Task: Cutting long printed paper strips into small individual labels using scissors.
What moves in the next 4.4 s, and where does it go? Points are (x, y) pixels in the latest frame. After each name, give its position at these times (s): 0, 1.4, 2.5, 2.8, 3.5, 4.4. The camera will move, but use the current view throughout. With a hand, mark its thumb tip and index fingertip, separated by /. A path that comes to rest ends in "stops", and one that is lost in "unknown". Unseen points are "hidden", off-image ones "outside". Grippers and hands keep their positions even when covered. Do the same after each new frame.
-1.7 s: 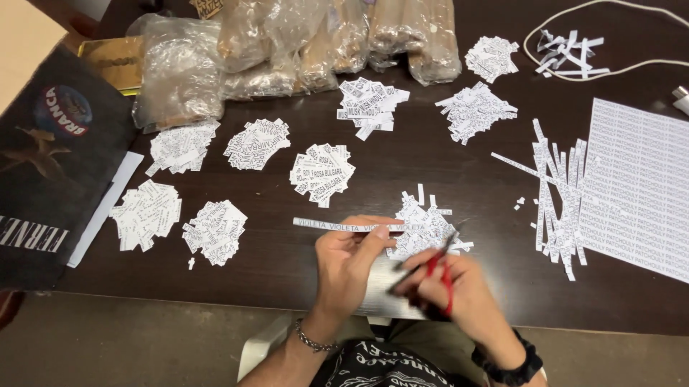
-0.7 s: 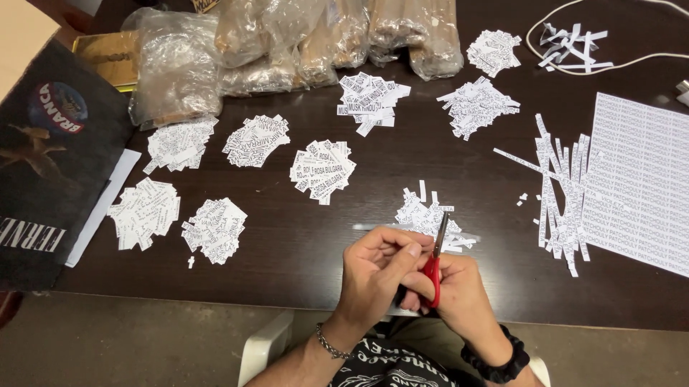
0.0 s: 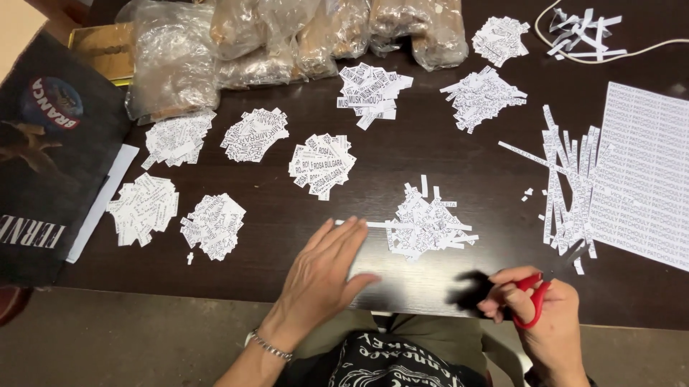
red-handled scissors: (544, 283) (475, 267) (429, 273) (485, 257) (422, 282) (441, 270)
shorter VIOLETA paper strip: (375, 225) (373, 282) (391, 249) (398, 256) (393, 230) (389, 241)
left hand: (383, 280)/(368, 229) (391, 309)/(388, 280) (412, 245)/(422, 249) (415, 258)/(424, 263) (387, 234)/(392, 229) (395, 239)/(393, 243)
right hand: (505, 283)/(493, 282) (419, 270)/(432, 256) (398, 291)/(393, 293) (428, 257)/(435, 251) (394, 312)/(387, 292) (418, 288)/(407, 289)

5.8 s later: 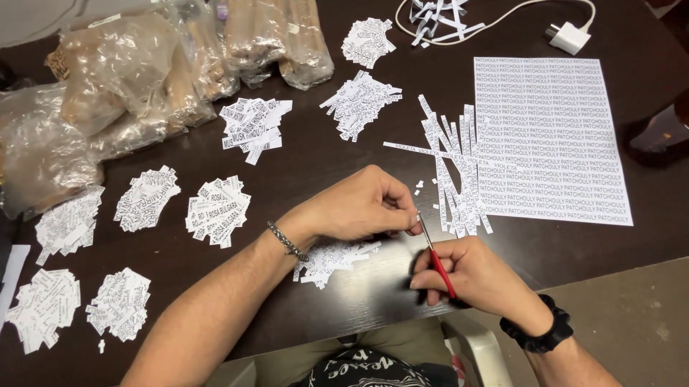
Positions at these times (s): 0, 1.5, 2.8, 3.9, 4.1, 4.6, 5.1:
red-handled scissors: (434, 256) (523, 245) (396, 234) (381, 249) (367, 255) (353, 273) (395, 260)
long VIOLETA paper strip: (448, 155) (424, 134) (315, 275) (276, 300) (278, 316) (232, 271) (294, 220)
left hand: (409, 222)/(413, 235) (363, 162)/(363, 167) (242, 354)/(239, 366) outside/(273, 308) (275, 347)/(284, 272) (240, 266)/(254, 252) (321, 208)/(330, 216)
right hand: (407, 282)/(417, 288) (511, 267)/(472, 256) (368, 239)/(362, 232) (338, 265)/(346, 238) (325, 270)/(334, 246) (321, 296)/(317, 273) (363, 290)/(366, 268)

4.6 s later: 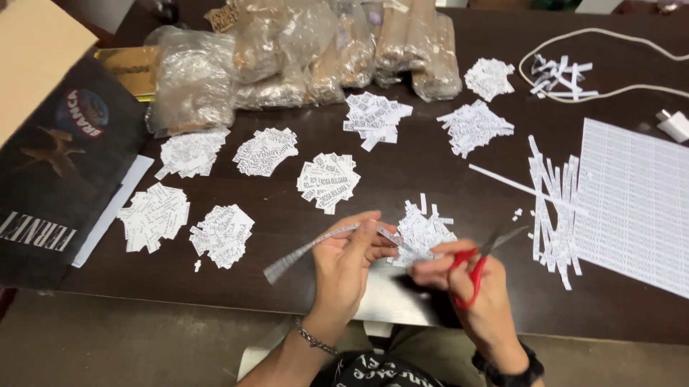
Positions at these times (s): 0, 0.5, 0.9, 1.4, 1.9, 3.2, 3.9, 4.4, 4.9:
red-handled scissors: (480, 258) (507, 262) (514, 250) (521, 252) (570, 237) (444, 273) (499, 249) (485, 251) (434, 290)
long VIOLETA paper strip: (342, 230) (433, 199) (460, 193) (466, 193) (446, 223) (365, 235) (369, 247) (392, 253) (373, 237)
left hand: (373, 223)/(379, 217) (483, 190)/(474, 202) (505, 184)/(491, 199) (513, 187)/(501, 198) (495, 225)/(494, 225) (418, 239)/(421, 240) (414, 244)/(418, 245) (425, 254)/(426, 255) (407, 229)/(412, 228)
right hand: (452, 267)/(431, 252) (474, 279)/(470, 263) (480, 260)/(480, 254) (492, 255)/(485, 256) (515, 232)/(525, 225) (417, 276)/(411, 276) (446, 249)/(445, 243) (437, 257)/(447, 237) (406, 311)/(403, 293)

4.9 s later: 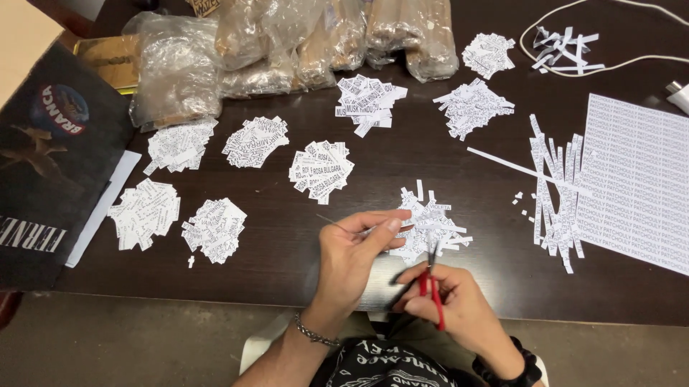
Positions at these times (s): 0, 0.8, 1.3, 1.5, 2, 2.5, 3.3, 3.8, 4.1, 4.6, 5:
red-handled scissors: (430, 282) (469, 253) (485, 245) (428, 276) (425, 265) (485, 246) (421, 276) (423, 274) (432, 269) (452, 267) (476, 267)
long VIOLETA paper strip: (364, 231) (395, 243) (398, 235) (395, 228) (403, 237) (407, 245) (405, 222) (419, 239) (401, 238) (396, 237) (438, 219)
left hand: (398, 221)/(404, 220) (411, 237)/(419, 232) (404, 231)/(409, 230) (403, 223)/(411, 224) (411, 231)/(414, 238) (414, 243)/(419, 243) (395, 222)/(405, 219) (412, 237)/(416, 242) (409, 237)/(413, 242) (406, 239)/(406, 239) (443, 217)/(443, 223)
right hand: (401, 304)/(398, 285) (424, 256)/(421, 255) (444, 247)/(445, 238) (401, 299)/(394, 282) (398, 284)/(399, 287) (436, 248)/(446, 233) (393, 301)/(391, 289) (396, 295)/(395, 286) (403, 283)/(406, 293) (424, 282)/(419, 286) (450, 293)/(448, 282)

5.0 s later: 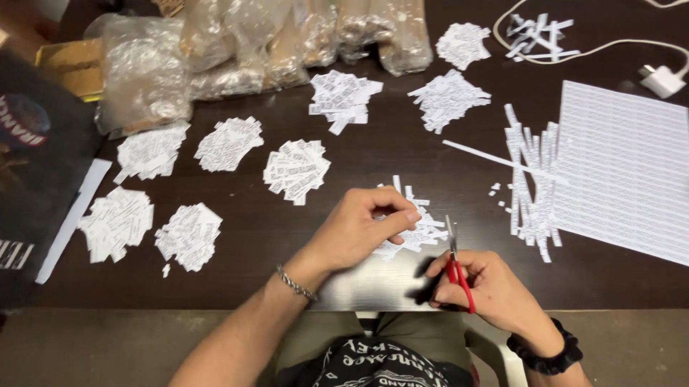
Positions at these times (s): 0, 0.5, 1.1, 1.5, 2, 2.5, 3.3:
red-handled scissors: (454, 264) (484, 246) (502, 241) (523, 243) (572, 265) (595, 260) (601, 265)
long VIOLETA paper strip: (412, 218) (490, 205) (507, 200) (473, 205) hidden hidden hidden
left hand: (417, 216)/(418, 223) (490, 206)/(487, 217) (505, 200)/(503, 208) (474, 210)/(468, 217) (463, 160)/(466, 161) (469, 157)/(470, 158) (456, 155)/(459, 157)
right hand: (430, 291)/(428, 280) (458, 270)/(461, 263) (476, 259)/(475, 256) (503, 271)/(491, 263) (575, 289)/(521, 279) (597, 278)/(538, 267) (592, 273)/(539, 267)

